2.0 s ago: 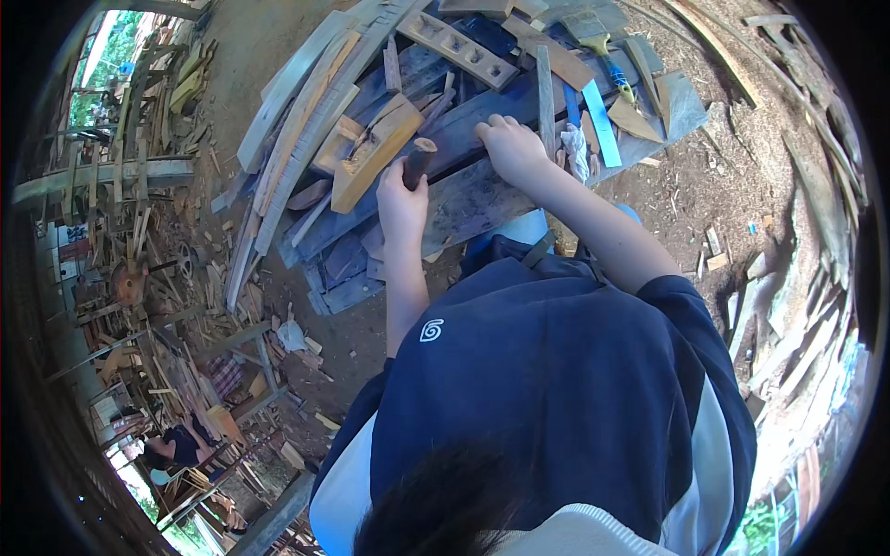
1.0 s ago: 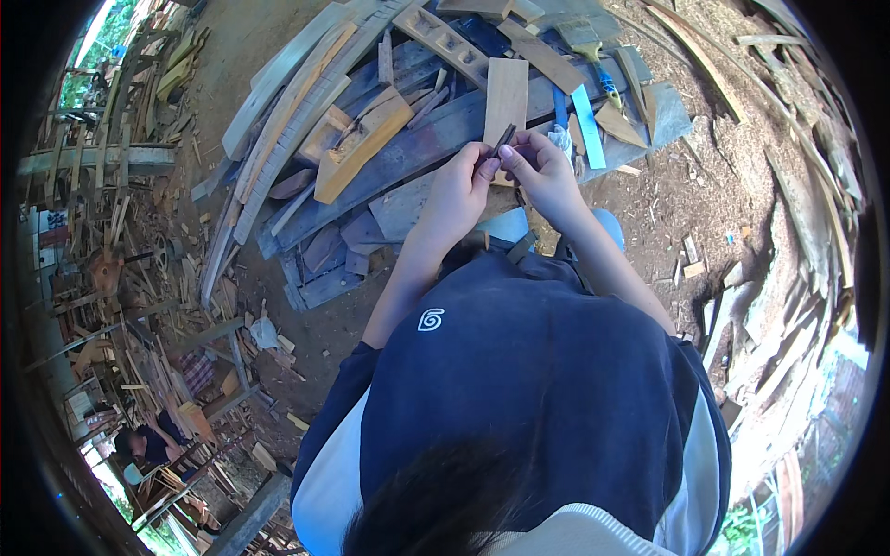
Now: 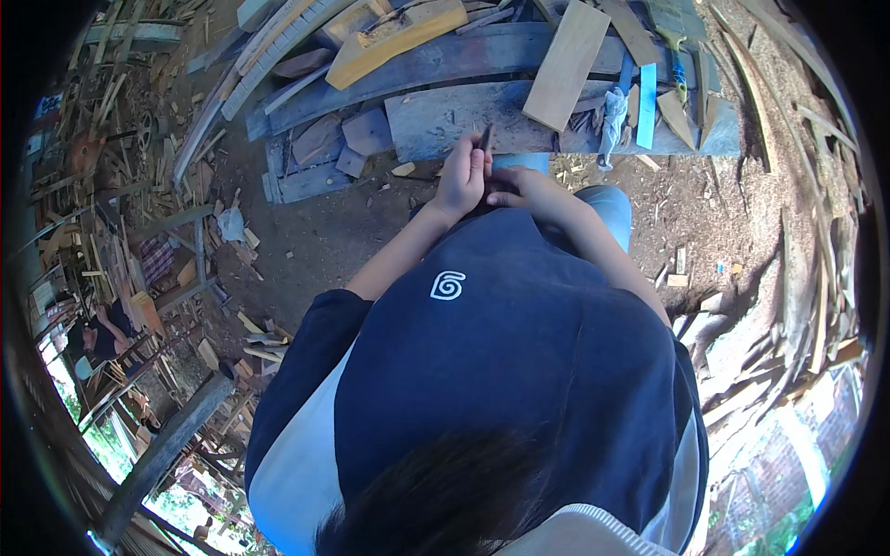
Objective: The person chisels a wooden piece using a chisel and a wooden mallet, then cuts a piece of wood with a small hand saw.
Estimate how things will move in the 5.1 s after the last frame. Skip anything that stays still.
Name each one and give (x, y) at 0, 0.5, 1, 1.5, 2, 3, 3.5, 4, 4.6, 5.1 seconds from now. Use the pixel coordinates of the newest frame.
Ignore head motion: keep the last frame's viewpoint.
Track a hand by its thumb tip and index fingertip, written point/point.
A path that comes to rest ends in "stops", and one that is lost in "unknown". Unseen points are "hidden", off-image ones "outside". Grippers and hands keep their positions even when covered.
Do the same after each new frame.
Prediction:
chisel with dark wooden handle: hidden hidden (539, 84) (536, 43) (568, 74) outside stops
light rectangular wooden block: (566, 65) (566, 65) (566, 65) (566, 65) (566, 65) (564, 78) (536, 67) (524, 57) stops
small dark wooden stick: (487, 142) (512, 174) (527, 175) (541, 176) (553, 177) (509, 90) (461, 79) (445, 78) (510, 115) (516, 134)
small saw with cloth-wrapped handle: (616, 104) (616, 104) (616, 104) (616, 104) (616, 104) (637, 109) (636, 146) (634, 203) (704, 159) (578, 196)
left hand: (481, 149)/(485, 144) (495, 183)/(494, 162) (498, 156)/(491, 140) (497, 162)/(493, 152) (540, 179)/(552, 151) (527, 124)/(510, 83) (497, 106)/(471, 65) (472, 92)/(446, 62) (525, 130)/(509, 112) (509, 141)/(519, 125)
right hand: (488, 203)/(486, 179) (533, 174)/(538, 182) (594, 93)/(591, 91) (543, 25)/(548, 6) (598, 65)/(627, 57) (632, 142)/(647, 127) (623, 176)/(642, 162) (627, 249)/(643, 224) (679, 200)/(704, 181) (593, 242)/(591, 213)

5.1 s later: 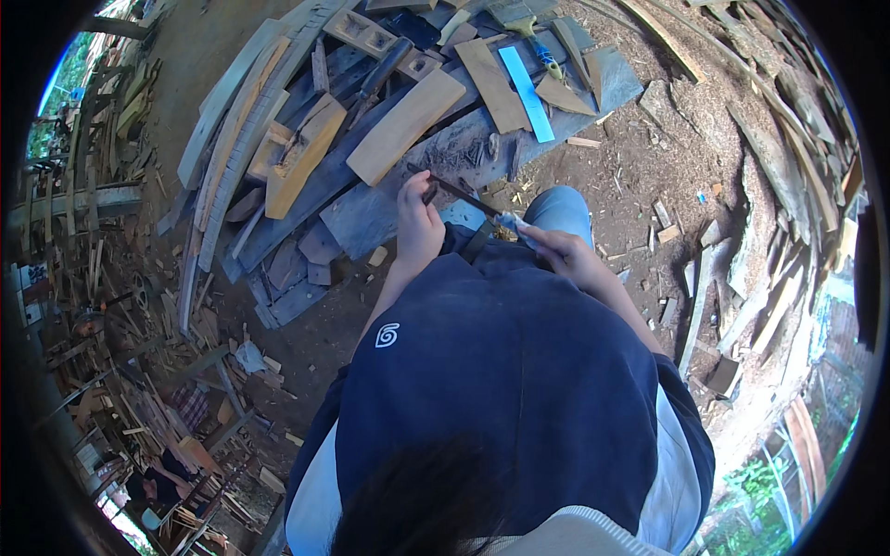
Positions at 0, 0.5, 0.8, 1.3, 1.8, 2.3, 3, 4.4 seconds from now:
small dark wooden stick: (430, 193) (502, 183) (543, 192) (533, 217) (505, 202) (474, 187) (511, 176) (501, 182)
small saw with cloth-wrapped handle: (503, 220) (536, 217) (563, 232) (584, 246) (540, 105) (498, 107) stops
left hand: (428, 202)/(427, 186) (485, 193)/(493, 168) (521, 195)/(536, 172) (513, 231)/(530, 213) (462, 232)/(433, 221) (483, 204)/(485, 192) (490, 200)/(494, 205) (493, 211)/(491, 208)
right hand: (540, 251)/(523, 227) (555, 259)/(549, 230) (573, 278)/(573, 244) (592, 291)/(604, 261) (548, 140)/(557, 110) (507, 204)/(497, 194) (534, 157)/(504, 163) (500, 199)/(507, 156)

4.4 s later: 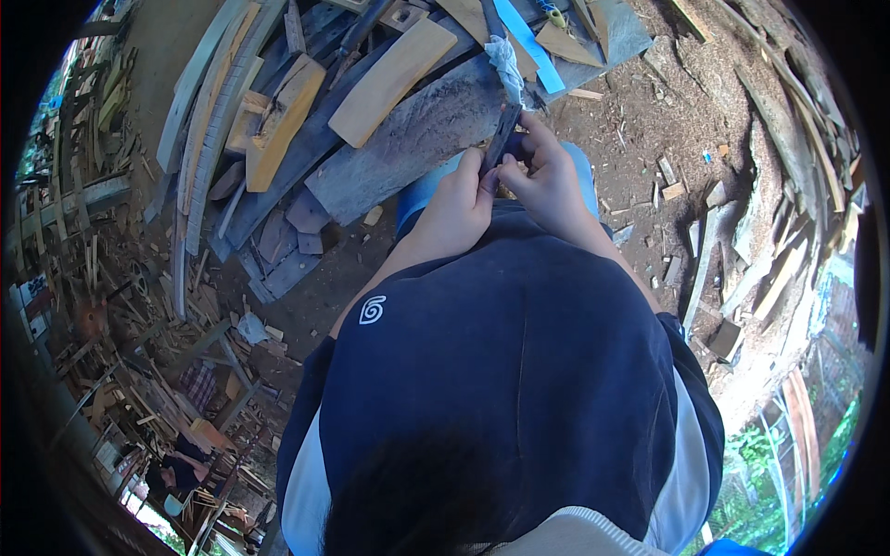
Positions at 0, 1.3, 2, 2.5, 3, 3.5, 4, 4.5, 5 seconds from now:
chisel with dark wooden handle: (359, 31) (359, 31) (359, 31) (368, 35) outside (496, 55) (455, 65) (416, 90) (411, 91)
small dark wooden stick: (501, 139) (456, 115) (439, 119) (440, 118) (442, 117) (449, 112) (457, 110) stops
left hand: (492, 171)/(490, 167) (440, 132)/(432, 126) (435, 132)/(422, 123) (434, 130)/(422, 122) (434, 132)/(421, 125) (445, 128)/(433, 119) (452, 124)/(439, 118) stops
right hand: (500, 158)/(507, 110) (516, 118)/(515, 106) (376, 16)/(354, 9) (379, 24)/(353, 10) outside (498, 26)/(524, 12) (477, 18)/outside (415, 67)/(424, 28) (401, 66)/(416, 29)

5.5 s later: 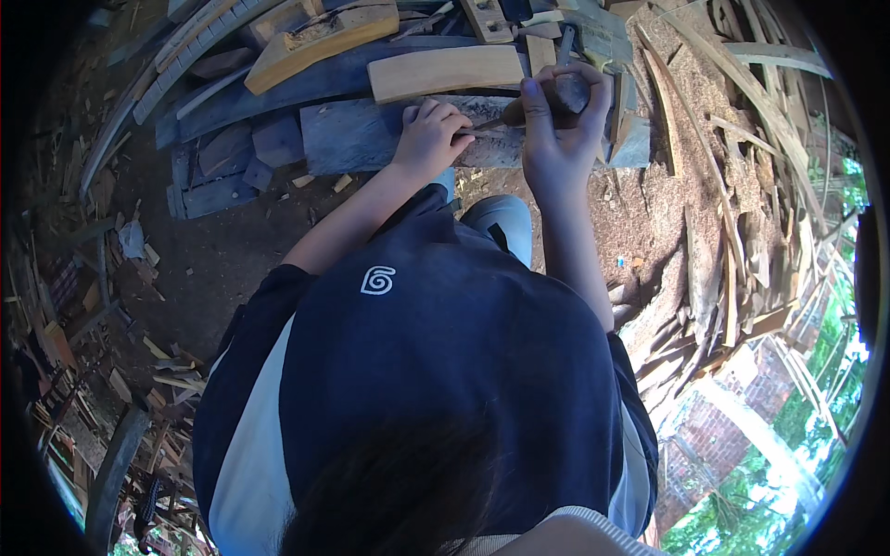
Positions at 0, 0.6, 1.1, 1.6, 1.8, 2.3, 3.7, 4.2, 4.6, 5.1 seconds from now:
chisel with dark wooden handle: (520, 110) (536, 100) (543, 100) (519, 106) (512, 91) (504, 99) (496, 133) (495, 135) (503, 121) (507, 116)
light rectangular wooden block: (445, 71) (445, 71) (445, 71) (445, 71) (445, 71) (445, 71) (440, 71) (452, 59) (633, 57) (694, 88)
left hand: (470, 141)/(466, 127) (485, 140)/(481, 117) (489, 141)/(486, 119) (493, 138)/(480, 127) (492, 137)/(478, 128) (492, 137)/(479, 129) (475, 141)/(482, 130) (472, 136)/(477, 125) (480, 135)/(481, 127) (484, 134)/(483, 125)
right hand: (522, 84)/(557, 70) (520, 80)/(555, 64) (520, 84)/(554, 65) (518, 100)/(538, 66) (591, 91)/(581, 79) (561, 132)/(569, 115) (479, 93)/(480, 45) (488, 89)/(497, 51) (641, 164)/(664, 96) (665, 221)/(721, 153)

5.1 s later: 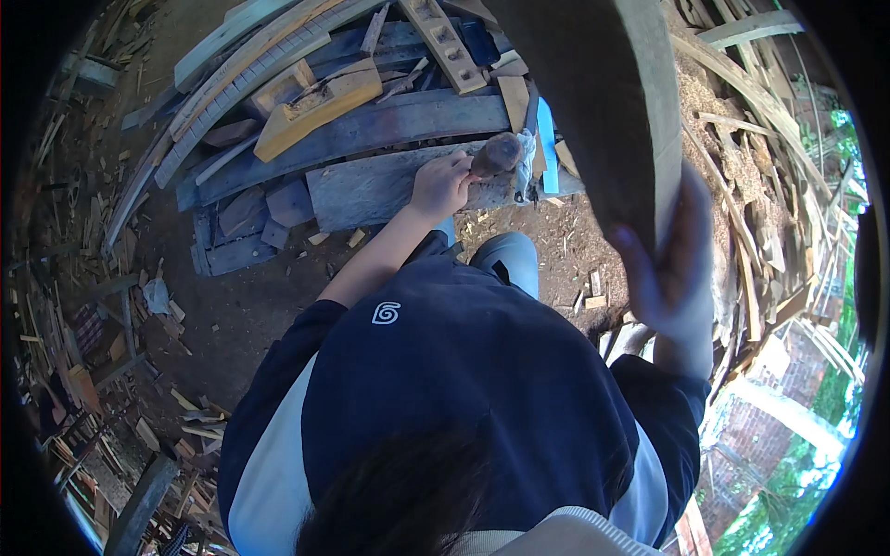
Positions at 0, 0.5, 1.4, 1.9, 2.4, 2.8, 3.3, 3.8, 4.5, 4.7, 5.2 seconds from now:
chisel with dark wooden handle: (491, 158) (491, 153) (482, 151) (472, 152) (496, 148) (492, 134) (478, 128) (477, 146) (485, 148) (482, 141) (488, 136)
light rectangular wooden block: (605, 97) (534, 126) (536, 133) (588, 138) (613, 152) (599, 158) (615, 175) (549, 165) (553, 143) (653, 147) (633, 126)
right hand: (618, 226)/(653, 148) (588, 229)/(593, 151) (582, 230)/(590, 151) (597, 218)/(621, 159) (607, 262)/(650, 187) (604, 258)/(645, 182) (611, 257)/(654, 182) (599, 264)/(597, 194) (586, 233)/(591, 174) (658, 201)/(685, 112) (613, 179)/(620, 110)

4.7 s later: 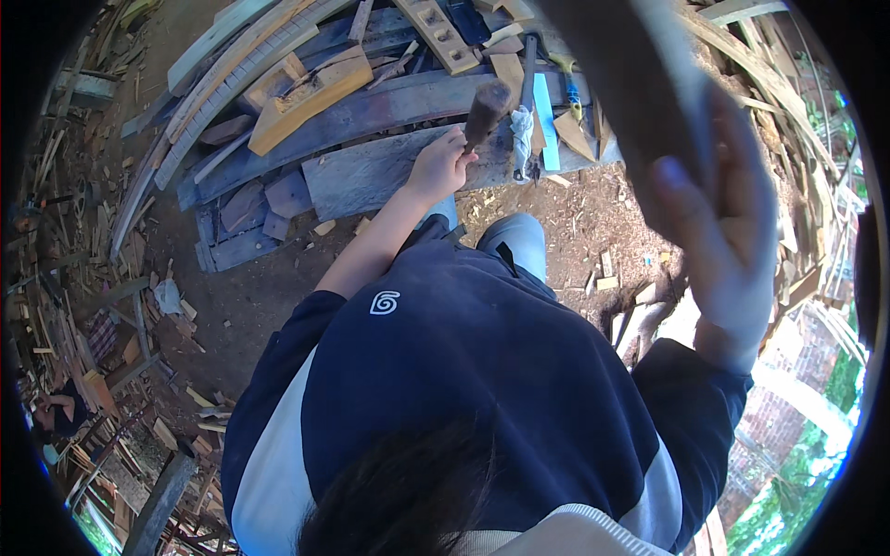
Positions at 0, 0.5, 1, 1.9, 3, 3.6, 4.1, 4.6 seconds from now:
chisel with dark wooden handle: (481, 120) (488, 114) (518, 102) (483, 118) (381, 88) (407, 90) (411, 96) (412, 95)
light rectangular wooden block: (633, 83) (601, 70) (497, 124) (548, 55) (640, 158) (519, 211) (513, 211) (511, 209)
left hand: (474, 158)/(473, 148) (478, 156)/(477, 143) (477, 153)/(476, 143) (475, 155)/(472, 148) (450, 128)/(449, 130) (465, 154)/(462, 149) stops
right hand: (657, 163)/(681, 68) (609, 143)/(612, 70) (572, 185)/(558, 132) (604, 127)/(600, 71) (638, 214)/(644, 180) (525, 255)/(540, 236) (520, 256)/(531, 243) (518, 254)/(531, 243)

